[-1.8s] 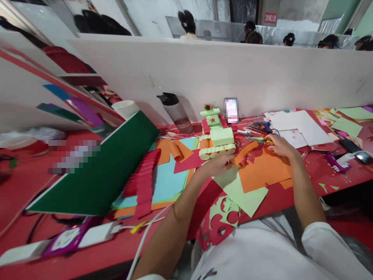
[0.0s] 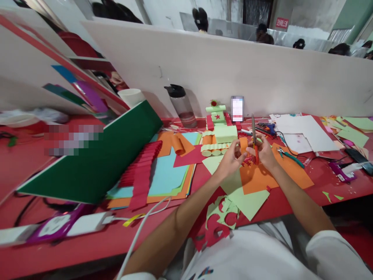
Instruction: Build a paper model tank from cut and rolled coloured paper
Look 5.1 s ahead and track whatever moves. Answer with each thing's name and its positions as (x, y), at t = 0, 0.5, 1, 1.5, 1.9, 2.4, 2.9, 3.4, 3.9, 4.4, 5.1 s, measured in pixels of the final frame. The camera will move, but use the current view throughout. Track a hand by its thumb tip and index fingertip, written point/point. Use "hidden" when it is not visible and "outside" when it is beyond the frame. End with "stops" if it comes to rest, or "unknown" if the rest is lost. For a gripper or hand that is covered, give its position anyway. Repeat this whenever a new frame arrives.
orange-handled scissors: (255, 142) (254, 145) (258, 142) (255, 142) (254, 141) (243, 150) (239, 150) stops
orange paper strip: (243, 145) (241, 144) (230, 139) (234, 146) (233, 141) (222, 134) (220, 134) (219, 134) (220, 135) (220, 135) (216, 137)
left hand: (252, 153)/(245, 144) (250, 150)/(244, 150) (244, 146)/(239, 146) (248, 149)/(243, 154) (246, 148)/(240, 156) (229, 137)/(229, 141) (230, 138)/(229, 145) (231, 138)/(229, 144) (232, 137)/(229, 144) (231, 138)/(230, 144) (227, 135)/(229, 144)
right hand: (246, 150)/(253, 138) (247, 156)/(251, 143) (248, 149)/(254, 138) (247, 149)/(252, 138) (245, 148)/(252, 138) (243, 156)/(238, 151) (238, 158)/(237, 153) (237, 156)/(237, 154) (237, 157)/(237, 154) (236, 158)/(237, 154) (236, 160)/(237, 155)

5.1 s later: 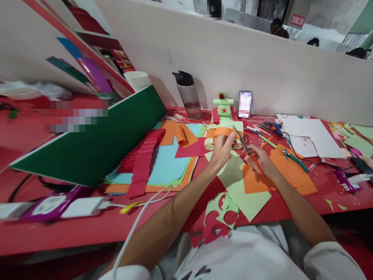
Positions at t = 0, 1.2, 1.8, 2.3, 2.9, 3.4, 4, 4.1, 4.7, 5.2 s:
orange-handled scissors: (247, 150) (247, 147) (248, 147) (248, 147) (262, 142) (264, 142) (248, 147) stops
orange paper strip: (223, 132) (220, 154) (220, 154) (220, 153) (231, 144) (238, 138) (229, 130) stops
left hand: (235, 131)/(235, 141) (243, 134)/(239, 148) stops
right hand: (241, 158)/(242, 154) (242, 155)/(240, 154) (242, 155)/(241, 154) (241, 156)/(241, 154) (250, 149)/(256, 142) (251, 147)/(257, 143) (244, 156)/(244, 152) stops

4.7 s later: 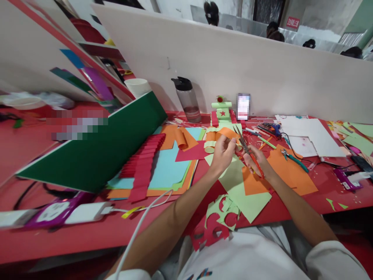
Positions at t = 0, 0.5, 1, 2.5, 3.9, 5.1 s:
orange paper strip: (228, 133) (228, 132) (232, 130) (235, 131) (235, 131) (230, 133)

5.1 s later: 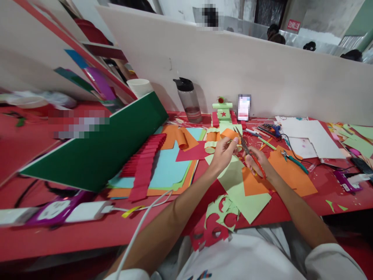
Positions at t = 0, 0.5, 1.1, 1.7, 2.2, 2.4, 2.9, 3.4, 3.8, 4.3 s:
orange paper strip: (230, 134) (230, 134) (230, 134) (231, 134) (230, 135) (231, 135) (232, 135) (231, 130) (235, 129) (240, 131)
left hand: (240, 137)/(234, 149) (240, 137)/(234, 148) (237, 138)/(233, 150) (238, 140)/(233, 151) (238, 141)/(233, 153) (238, 141)/(233, 153) (239, 139)/(232, 151) (235, 134)/(232, 143) (235, 134)/(231, 132) (233, 135)/(238, 130)

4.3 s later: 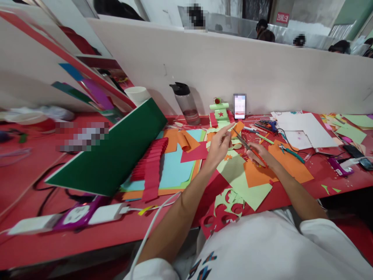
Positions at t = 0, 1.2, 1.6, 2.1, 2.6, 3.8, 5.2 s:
left hand: (232, 132)/(236, 127) (232, 131)/(227, 134) (233, 131)/(230, 137) (234, 131)/(230, 137) (238, 133)/(232, 140) (237, 137)/(231, 141) (238, 140)/(231, 144)

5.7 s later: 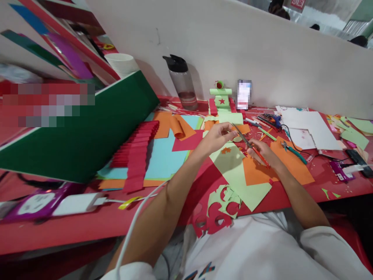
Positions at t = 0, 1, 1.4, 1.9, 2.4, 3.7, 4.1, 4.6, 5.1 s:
left hand: (241, 133)/(231, 137) (240, 133)/(233, 137) (240, 133)/(231, 137) (240, 132)/(233, 137) (241, 133)/(235, 137) (242, 130)/(238, 140) (240, 131)/(235, 141) (242, 132)/(237, 141) (243, 131)/(237, 140)

